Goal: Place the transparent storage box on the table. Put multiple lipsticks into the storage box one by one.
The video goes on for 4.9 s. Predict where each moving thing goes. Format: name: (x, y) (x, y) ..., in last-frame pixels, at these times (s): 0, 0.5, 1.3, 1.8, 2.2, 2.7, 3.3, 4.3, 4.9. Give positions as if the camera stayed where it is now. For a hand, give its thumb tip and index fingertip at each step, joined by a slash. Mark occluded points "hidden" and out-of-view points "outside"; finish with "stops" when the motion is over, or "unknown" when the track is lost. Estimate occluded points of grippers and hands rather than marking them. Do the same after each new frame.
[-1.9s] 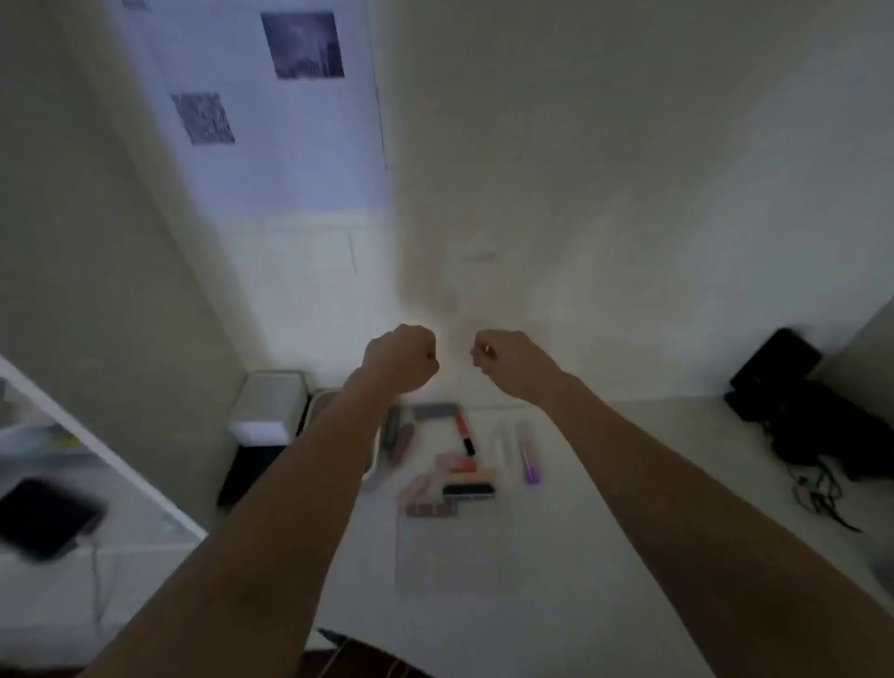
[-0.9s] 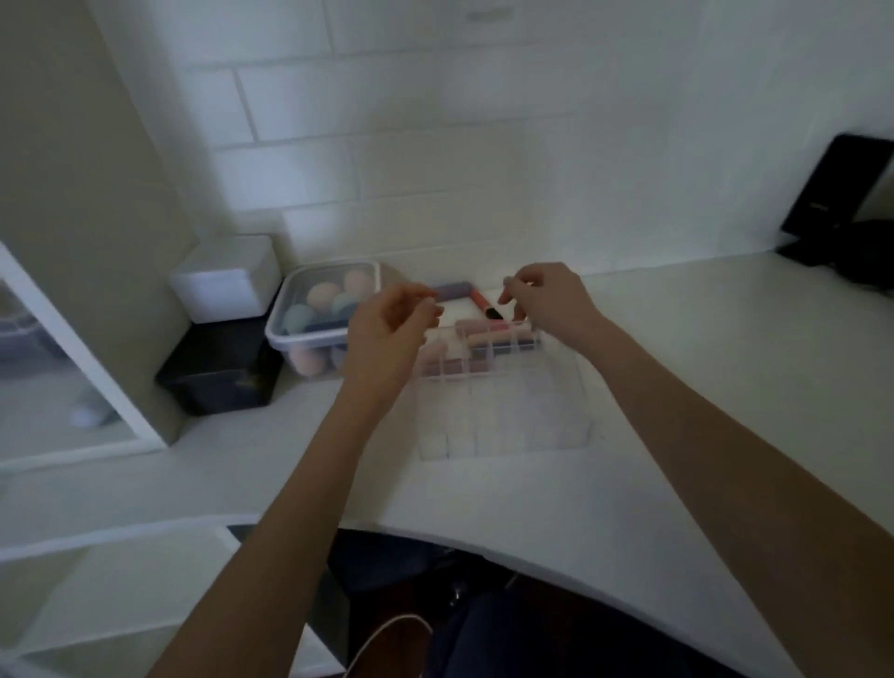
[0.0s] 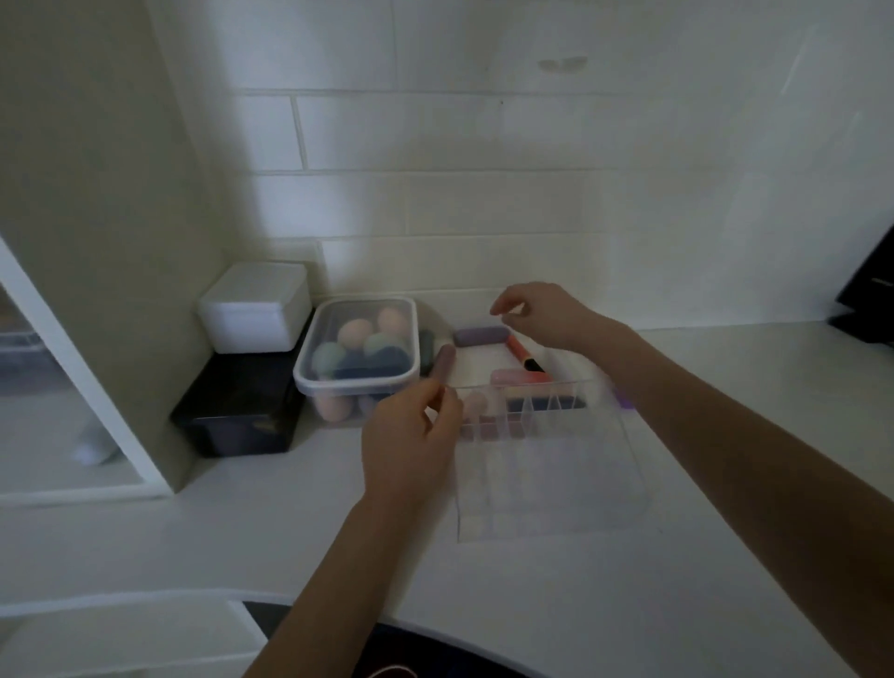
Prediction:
lip gloss with metallic purple cap: (622, 398) (622, 398) (622, 398) (577, 370) (569, 372) (595, 354) (494, 325) (450, 372) (450, 361)
slim white lip balm: (566, 367) (566, 367) (566, 367) (566, 367) (566, 367) (566, 367) (566, 367) (566, 367) (679, 348)
gray-purple rounded lipstick: (481, 335) (476, 341) (494, 352) stops
left hand: (447, 394)/(448, 421) (439, 394)/(435, 425) (439, 393)/(442, 415) (441, 389)/(445, 404) (442, 384)/(450, 372) (461, 379)/(465, 373) (450, 314)/(458, 295) (424, 340)/(439, 347) (451, 355)/(470, 348)
right hand: (505, 314)/(495, 312) (459, 345)/(472, 335) (574, 356)/(580, 336) (568, 357)/(569, 361) (572, 363)/(558, 350) (587, 321)/(594, 324) (528, 324)/(538, 307) (454, 356)/(459, 346) (655, 368)/(652, 356)

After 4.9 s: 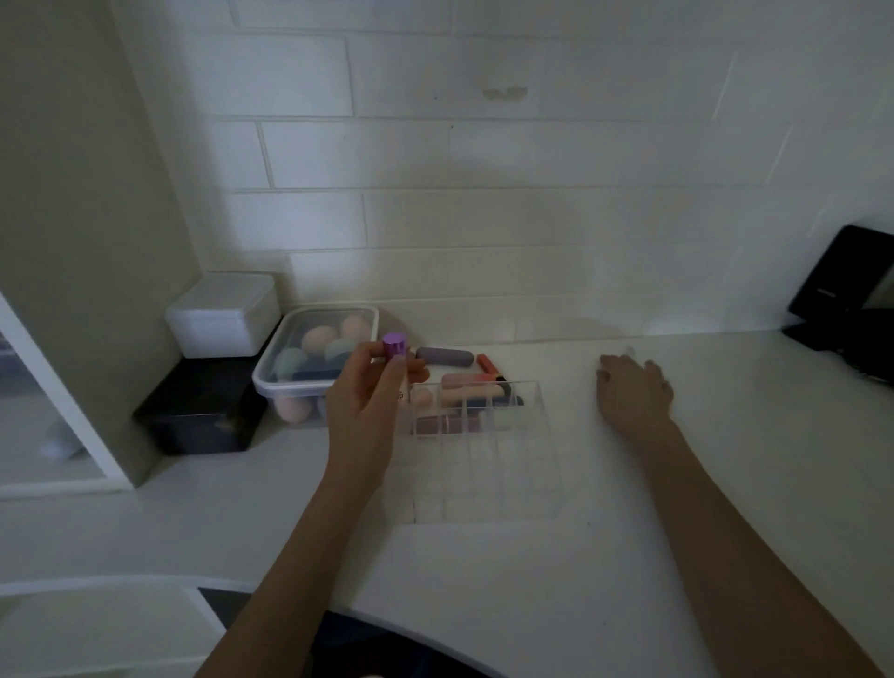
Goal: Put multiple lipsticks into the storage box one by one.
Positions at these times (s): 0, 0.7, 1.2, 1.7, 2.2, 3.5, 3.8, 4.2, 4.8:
slim white lip balm: (630, 355) (455, 328) (462, 305) (440, 375) (424, 394) hidden hidden hidden hidden
gray-purple rounded lipstick: (446, 356) (446, 356) (446, 356) (446, 356) (441, 356) (431, 363) (423, 403) stops
left hand: (395, 358)/(410, 351) (439, 345)/(436, 305) (400, 335)/(397, 302) (365, 355)/(386, 352) (382, 375)/(396, 364) (366, 377)/(376, 363) (365, 380)/(380, 371) (373, 385)/(378, 363) (347, 397)/(375, 369)
right hand: (607, 374)/(607, 363) (478, 327)/(477, 272) (482, 297)/(487, 266) (448, 361)/(470, 354) (437, 359)/(449, 352) (438, 351)/(429, 327) (419, 366)/(413, 365) (484, 370)/(485, 363) (524, 388)/(508, 391)

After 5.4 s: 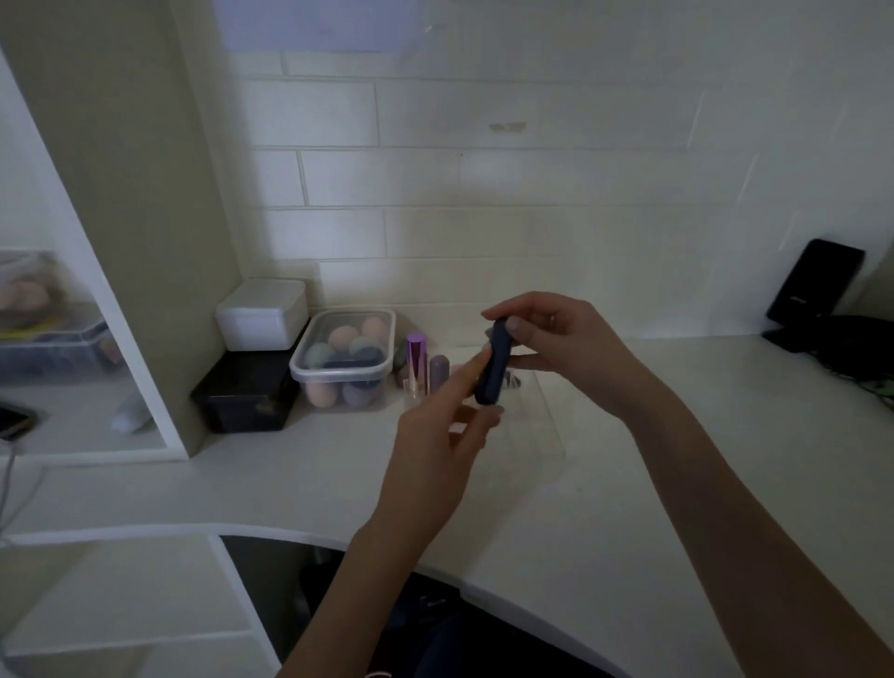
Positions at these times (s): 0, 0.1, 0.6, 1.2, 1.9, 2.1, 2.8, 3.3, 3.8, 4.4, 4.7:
navy rounded lipstick: (493, 362) (493, 366) (465, 377) stops
gray-blue rounded lipstick: (401, 355) (401, 355) hidden hidden (421, 300) (449, 276) (511, 305) (506, 338) (490, 377) stops
left hand: (489, 406)/(494, 343) (489, 406)/(490, 349) (379, 378)/(385, 366) (424, 334)/(424, 331) (427, 293)/(429, 281) (447, 271)/(448, 250) (495, 344)/(507, 290) (467, 347)/(482, 328) (451, 306)/(461, 298) (477, 382)/(491, 373) (464, 370)/(479, 363)
right hand: (507, 324)/(487, 321) (504, 324)/(486, 322) (461, 357)/(468, 354) (463, 310)/(457, 318) (476, 313)/(469, 314) (468, 301)/(465, 287) (513, 298)/(500, 288) (496, 321)/(500, 330) (514, 316)/(504, 335) (513, 338)/(510, 356) (506, 347)/(504, 365)

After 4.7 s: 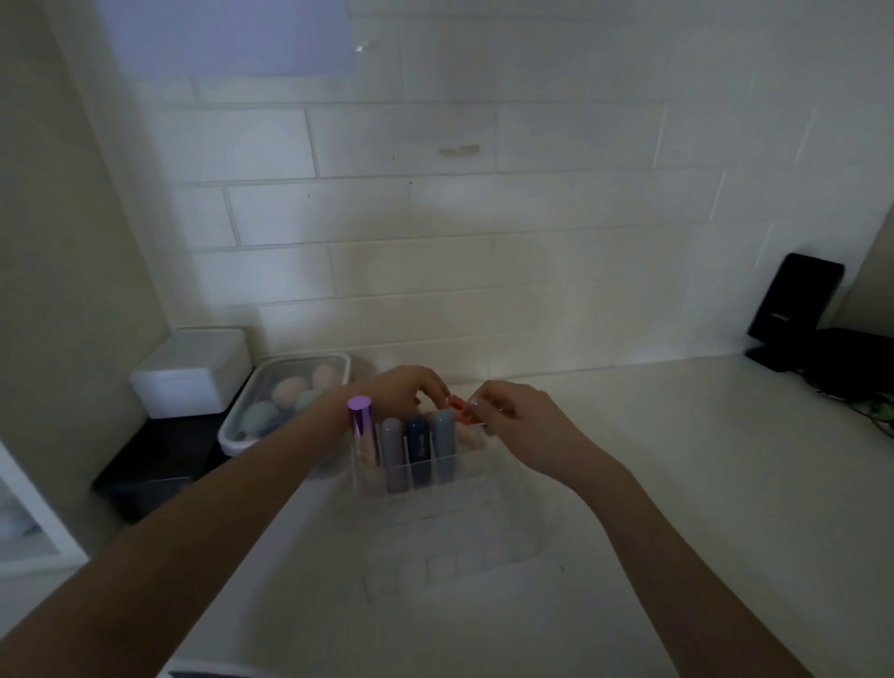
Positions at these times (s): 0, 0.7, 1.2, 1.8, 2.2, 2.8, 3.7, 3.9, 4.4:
transparent gridded storage box: (447, 514) (447, 514) (447, 514) (447, 514) (462, 523) (467, 527) (466, 528) (441, 524) (404, 515)
peach rounded lipstick: hidden (433, 363) (482, 380) (468, 442) (435, 443) stops
mauve rounded lipstick: hidden hidden hidden hidden hidden hidden (396, 364) (396, 346) (398, 331)
left hand: (429, 418)/(446, 409) (432, 352)/(429, 330) (401, 362)/(400, 379) (326, 439)/(346, 424) (365, 466)/(383, 472) (430, 433)/(433, 434) (396, 364)/(401, 360) (392, 327)/(391, 319) (396, 318)/(375, 299)
right hand: (471, 398)/(470, 418) (432, 391)/(442, 337) (487, 342)/(505, 339) (458, 395)/(482, 409) (485, 417)/(477, 440) (492, 417)/(480, 437) (487, 431)/(480, 439) (463, 416)/(460, 433) (449, 403)/(437, 404)

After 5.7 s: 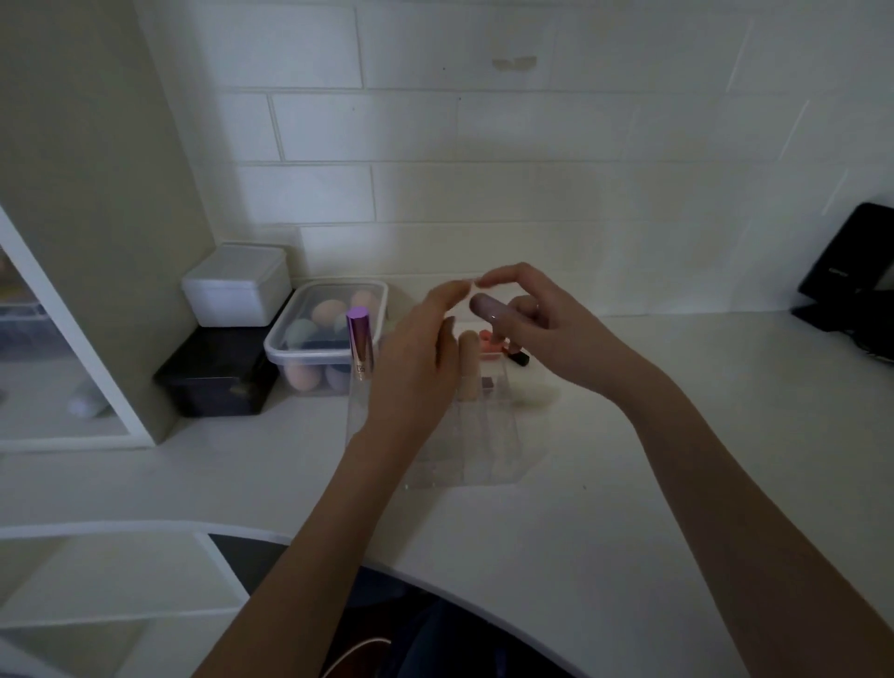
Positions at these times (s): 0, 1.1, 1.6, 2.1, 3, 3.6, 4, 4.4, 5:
slim white lip balm: hidden hidden hidden hidden hidden (441, 262) (424, 255) (369, 317) (354, 340)
mauve rounded lipstick: (496, 315) (490, 359) stops
left hand: (447, 327)/(465, 285) (319, 306)/(340, 281) (338, 302)/(353, 283) (341, 320)/(355, 320) (426, 350)/(438, 340) (439, 277)/(440, 252) (383, 264)/(389, 236) (347, 280)/(339, 272) (351, 311)/(347, 292)
right hand: (483, 299)/(478, 287) (540, 332)/(529, 321) (485, 327)/(477, 320) (460, 361)/(445, 356) (469, 354)/(452, 348) (469, 266)/(469, 256) (463, 276)/(467, 250) (379, 328)/(365, 267) (349, 343)/(342, 287)

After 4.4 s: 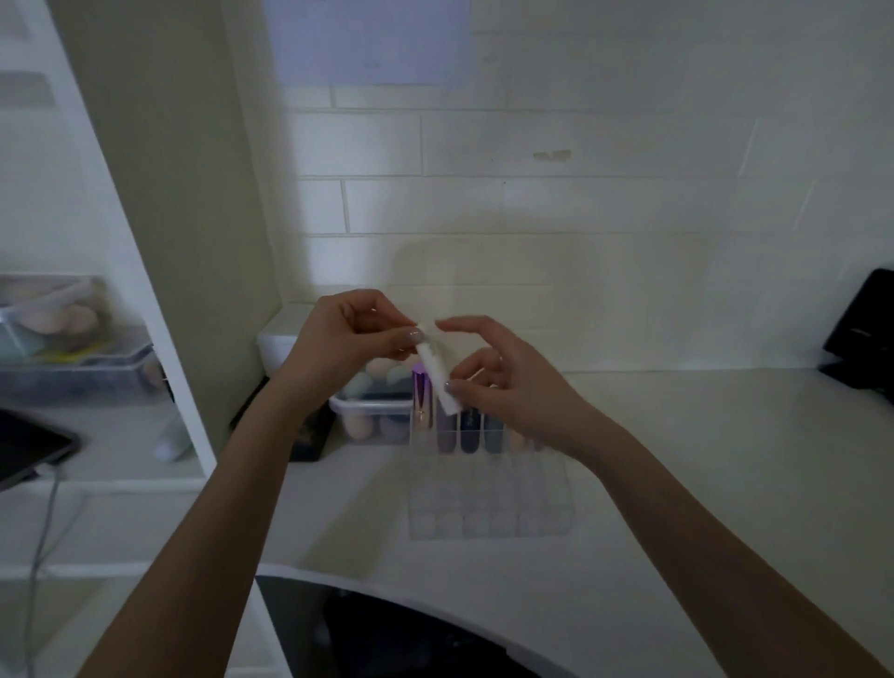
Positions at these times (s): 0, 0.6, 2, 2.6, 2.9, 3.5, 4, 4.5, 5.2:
slim white lip balm: (437, 372) (420, 393) (426, 430) stops
coral lip gloss with black cap: (546, 398) (546, 398) (546, 398) (546, 398) (541, 395) (509, 314) (477, 343) (466, 404) (457, 440)
left hand: (418, 339)/(414, 332) (420, 367)/(419, 350) (423, 360)/(439, 357) (494, 389)/(504, 381) (497, 397)/(512, 378) (481, 325)/(492, 324) (435, 356)/(437, 353) (418, 413)/(417, 388) (433, 437)/(439, 394)
right hand: (448, 382)/(437, 328) (416, 395)/(413, 345) (556, 393)/(550, 373) (534, 397)/(528, 375) (546, 410)/(547, 389) (537, 325)/(527, 318) (504, 353)/(502, 339) (468, 393)/(456, 385) (559, 345)/(548, 341)

